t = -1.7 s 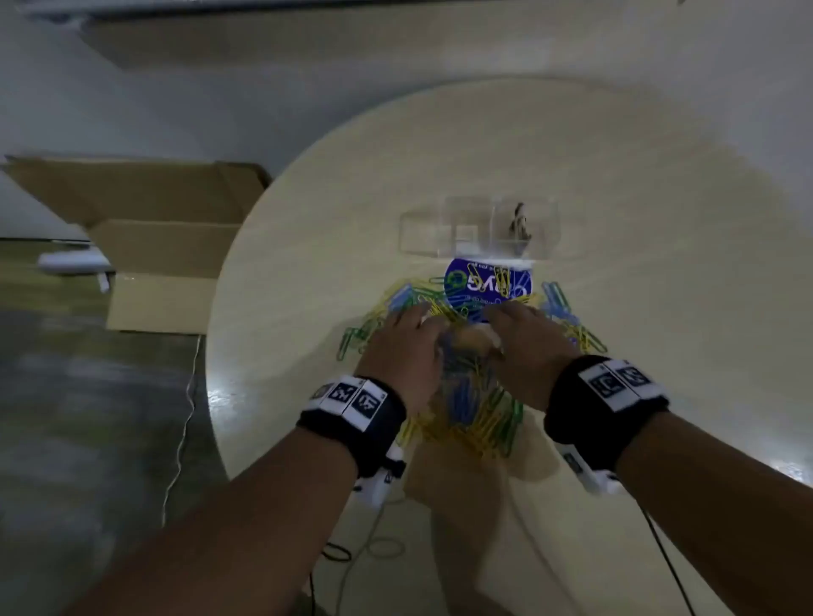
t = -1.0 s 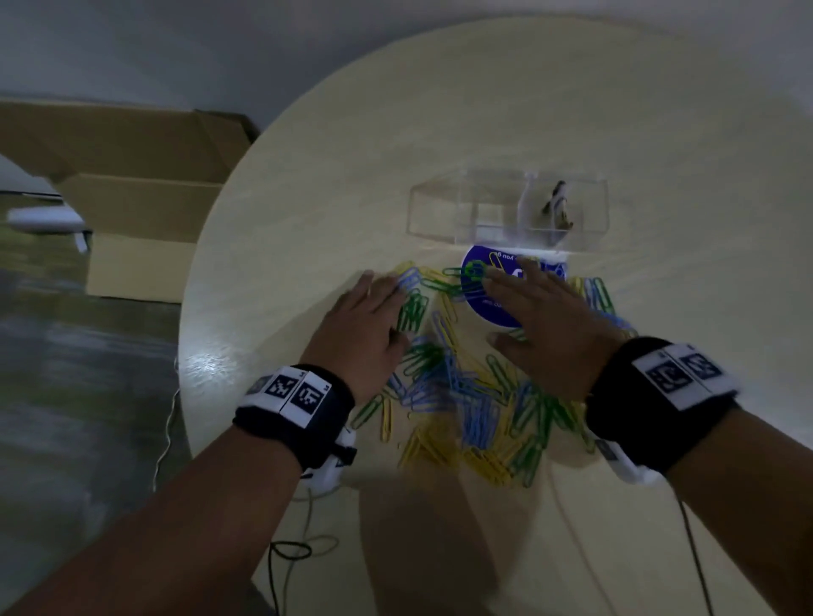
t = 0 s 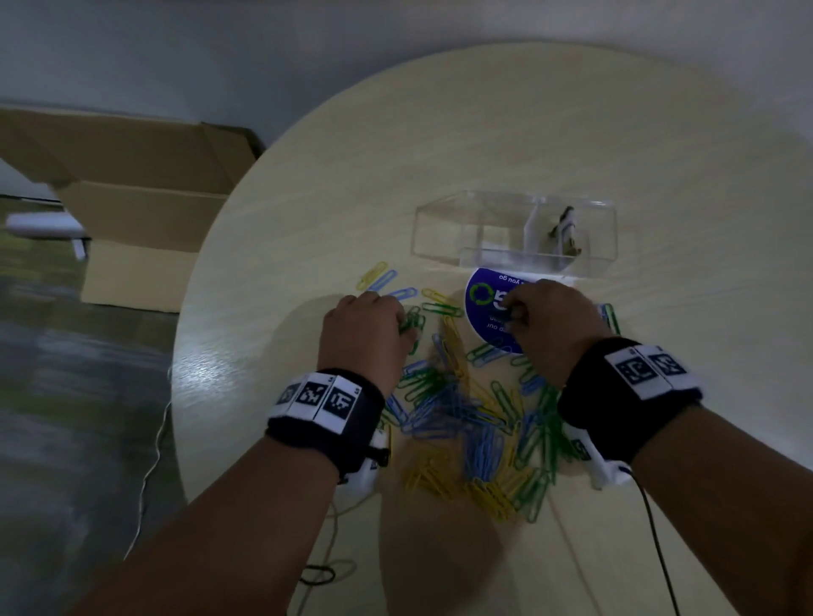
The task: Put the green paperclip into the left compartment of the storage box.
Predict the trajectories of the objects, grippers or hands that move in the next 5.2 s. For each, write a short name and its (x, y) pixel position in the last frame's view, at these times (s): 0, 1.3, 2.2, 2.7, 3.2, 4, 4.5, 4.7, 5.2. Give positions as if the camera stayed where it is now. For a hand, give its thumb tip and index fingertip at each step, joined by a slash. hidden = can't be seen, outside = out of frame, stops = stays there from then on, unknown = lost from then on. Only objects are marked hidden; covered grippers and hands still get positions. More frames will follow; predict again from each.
pile of mixed coloured paperclips: (473, 406) (473, 406) (473, 406) (473, 406) (473, 406) (453, 415) (456, 418) (462, 417) (464, 420)
bunch of green paperclips: (414, 325) (419, 314) (396, 324) (390, 324) (470, 207) (488, 245) hidden hidden hidden
bunch of green paperclips: hidden (493, 353) (435, 320) (453, 310) (547, 218) (502, 248) hidden hidden hidden
left hand: (419, 328)/(403, 320) (417, 327)/(416, 309) (396, 333)/(402, 318) (394, 332)/(395, 320) (478, 218)/(477, 223) (401, 412)/(407, 361) (342, 372)/(341, 357) (336, 373)/(331, 350) (341, 374)/(314, 362)
right hand: (513, 318)/(504, 303) (511, 359)/(497, 345) (445, 324)/(442, 317) (452, 316)/(461, 313) (546, 233)/(555, 232) (447, 439)/(438, 361) (472, 412)/(472, 369) (496, 434)/(484, 382) (480, 405)/(482, 361)

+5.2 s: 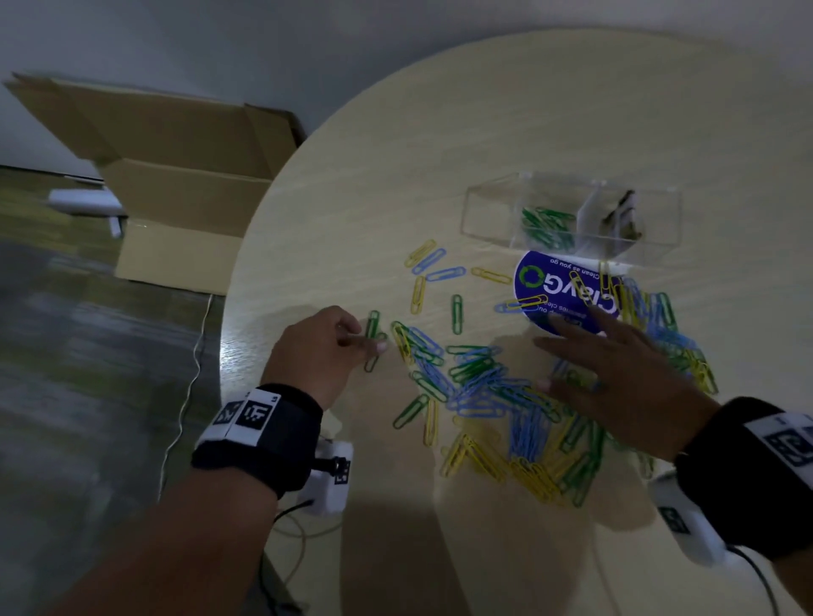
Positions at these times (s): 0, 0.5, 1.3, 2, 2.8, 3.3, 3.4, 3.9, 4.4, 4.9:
pile of mixed coloured paperclips: (511, 400) (514, 406) (514, 406) (514, 406) (590, 399) (598, 414) (597, 416) (581, 411) (585, 415) (569, 413)
bunch of green paperclips: (372, 339) (381, 337) (456, 317) (486, 270) hidden hidden hidden hidden hidden hidden
left hand: (389, 347)/(362, 334) (372, 348)/(372, 343) (443, 317)/(450, 311) (487, 279)/(481, 278) (564, 456)/(600, 403) (594, 411)/(612, 366) (583, 411)/(594, 359) (572, 358)/(578, 320) (586, 402)/(588, 378) (522, 289)/(515, 285)
right hand: (537, 382)/(532, 342) (549, 331)/(543, 327) (569, 352)/(559, 318) (578, 306)/(576, 311) (626, 441)/(629, 382) (647, 484)/(633, 386) (645, 508)/(615, 420) (675, 422)/(655, 373) (677, 390)/(648, 367) (699, 378)/(710, 377)

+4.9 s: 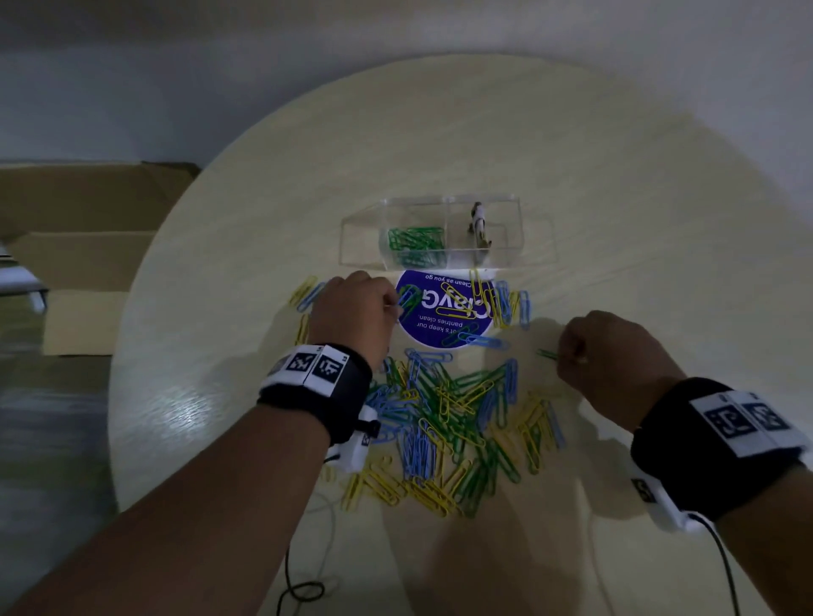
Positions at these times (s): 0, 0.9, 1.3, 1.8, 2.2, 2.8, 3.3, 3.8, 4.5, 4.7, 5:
bunch of green paperclips: (406, 300) (395, 309) (387, 309) (400, 357) (411, 400) (419, 350) (413, 349) (413, 353) (411, 352) (412, 324) (384, 222)
bunch of green paperclips: hidden hidden hidden hidden hidden hidden (460, 370) (460, 370) (459, 364) (461, 339) (429, 219)
left hand: (401, 309)/(395, 306) (382, 323)/(389, 318) (373, 314)/(383, 307) (415, 410)/(419, 413) (410, 402)/(415, 400) (405, 350)/(413, 345) (406, 353)/(417, 340) (403, 352)/(409, 348) (402, 354)/(416, 347) (399, 326)/(407, 316) (381, 218)/(381, 210)
right hand: (564, 366)/(570, 364) (489, 347)/(486, 338) (492, 320)/(490, 316) (477, 310)/(474, 319) (505, 310)/(506, 300) (509, 351)/(508, 351) (472, 358)/(460, 356) (483, 353)/(475, 347) (471, 361)/(461, 361) (468, 341)/(456, 343) (439, 231)/(437, 230)

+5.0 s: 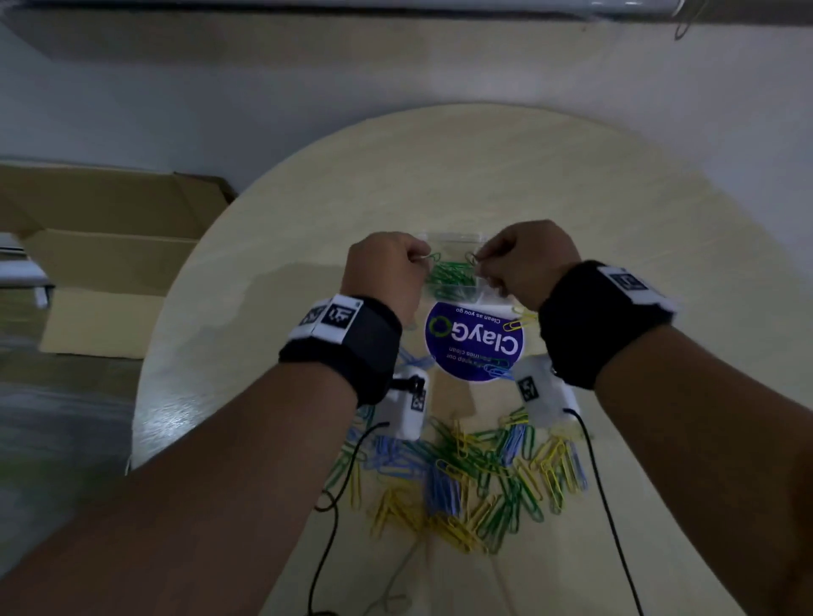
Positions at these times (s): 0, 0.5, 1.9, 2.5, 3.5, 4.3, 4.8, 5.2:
clear plastic storage box: (473, 264) (482, 268) (469, 294) stops
bunch of green paperclips: hidden hidden (440, 419) (440, 419) (436, 424) (435, 354) (439, 300) hidden
bunch of green paperclips: hidden hidden hidden (541, 389) (503, 411) (526, 392) (459, 285) hidden
left hand: (428, 254)/(426, 246) (423, 290)/(435, 272) (426, 460)/(428, 396) (403, 412)/(421, 400) (419, 437)/(424, 428) (436, 368)/(431, 363) (430, 285)/(424, 272) (403, 399)/(415, 390)
right hand: (479, 270)/(479, 270) (550, 275)/(536, 265) (495, 485)/(493, 416) (562, 397)/(549, 387) (528, 421)/(521, 419) (534, 393)/(530, 393) (466, 284)/(462, 279) (519, 365)/(508, 358)

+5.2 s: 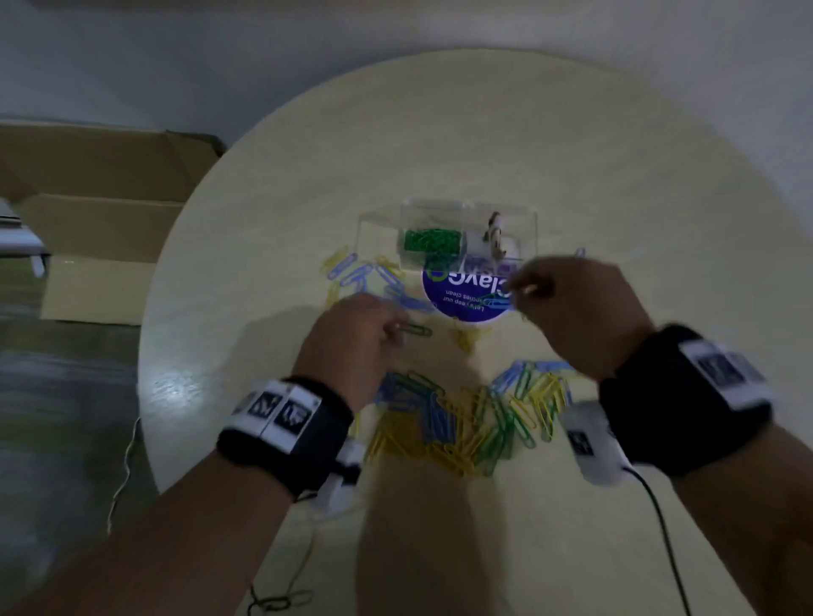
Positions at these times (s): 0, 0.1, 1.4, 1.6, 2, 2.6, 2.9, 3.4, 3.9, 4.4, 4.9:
bunch of green paperclips: hidden hidden (439, 402) (439, 402) (451, 394) (478, 436) (479, 416) (476, 410) (465, 410) (513, 418) (480, 402)
bunch of green paperclips: hidden hidden (520, 423) (520, 423) (523, 431) (580, 380) (595, 382) (559, 367) (536, 371) (564, 416) (557, 427)
left hand: (401, 333)/(412, 326) (406, 413)/(421, 399) (404, 386)/(427, 367) (408, 386)/(409, 382) (415, 377)/(416, 378) (437, 419)/(437, 419) (432, 435)/(434, 437) (429, 400)/(458, 389) (434, 401)/(434, 392) (488, 407)/(497, 402) (442, 393)/(458, 381)
right hand: (514, 295)/(503, 290) (531, 395)/(514, 371) (528, 422)/(510, 368) (538, 411)/(538, 353) (540, 435)/(535, 426) (586, 396)/(598, 398) (595, 398)/(607, 401) (584, 383)/(574, 370) (557, 380)/(543, 373) (583, 421)/(578, 413) (580, 430)/(568, 433)

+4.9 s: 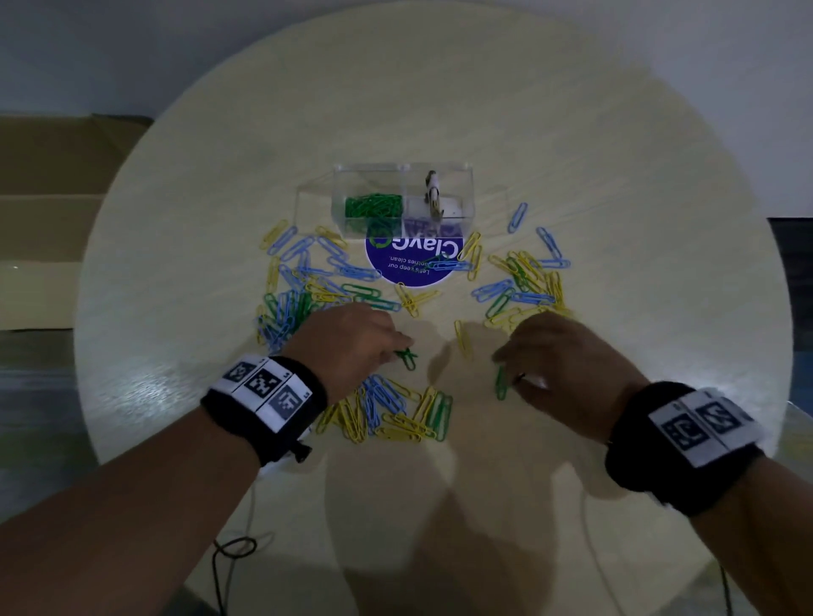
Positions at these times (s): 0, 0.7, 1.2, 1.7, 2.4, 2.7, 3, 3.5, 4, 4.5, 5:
pile of mixed coloured paperclips: (406, 376) (406, 376) (406, 376) (352, 351) (338, 367) (334, 372) (342, 385) (356, 371) stops
bunch of green paperclips: (406, 358) (380, 347) (323, 174) hidden hidden hidden hidden hidden hidden hidden hidden
bunch of green paperclips: (502, 380) (493, 343) (402, 177) hidden hidden hidden hidden hidden hidden hidden hidden
bunch of green paperclips: hidden hidden hidden hidden (231, 322) (231, 322) (231, 322) (228, 338) (237, 316) (233, 326) hidden
bunch of green paperclips: hidden hidden hidden hidden (324, 328) (324, 328) (335, 318) (352, 302) (328, 320) (310, 319) (338, 298)
left hand: (392, 359)/(406, 346) (384, 346)/(390, 340) (351, 190)/(348, 190) (272, 327)/(292, 303) (215, 346)/(247, 330) (243, 382)/(270, 360) (232, 357)/(248, 320) (242, 347)/(249, 331) (241, 324)/(255, 313) (240, 331)/(247, 323) (246, 327)/(239, 316)
right hand: (523, 380)/(512, 385) (488, 355)/(483, 354) (405, 193)/(409, 183) (354, 309)/(342, 285) (345, 346)/(336, 301) (311, 334)/(319, 280) (305, 357)/(307, 322) (365, 307)/(361, 285) (351, 315)/(341, 318) (329, 310)/(322, 311) (356, 304)/(351, 300)

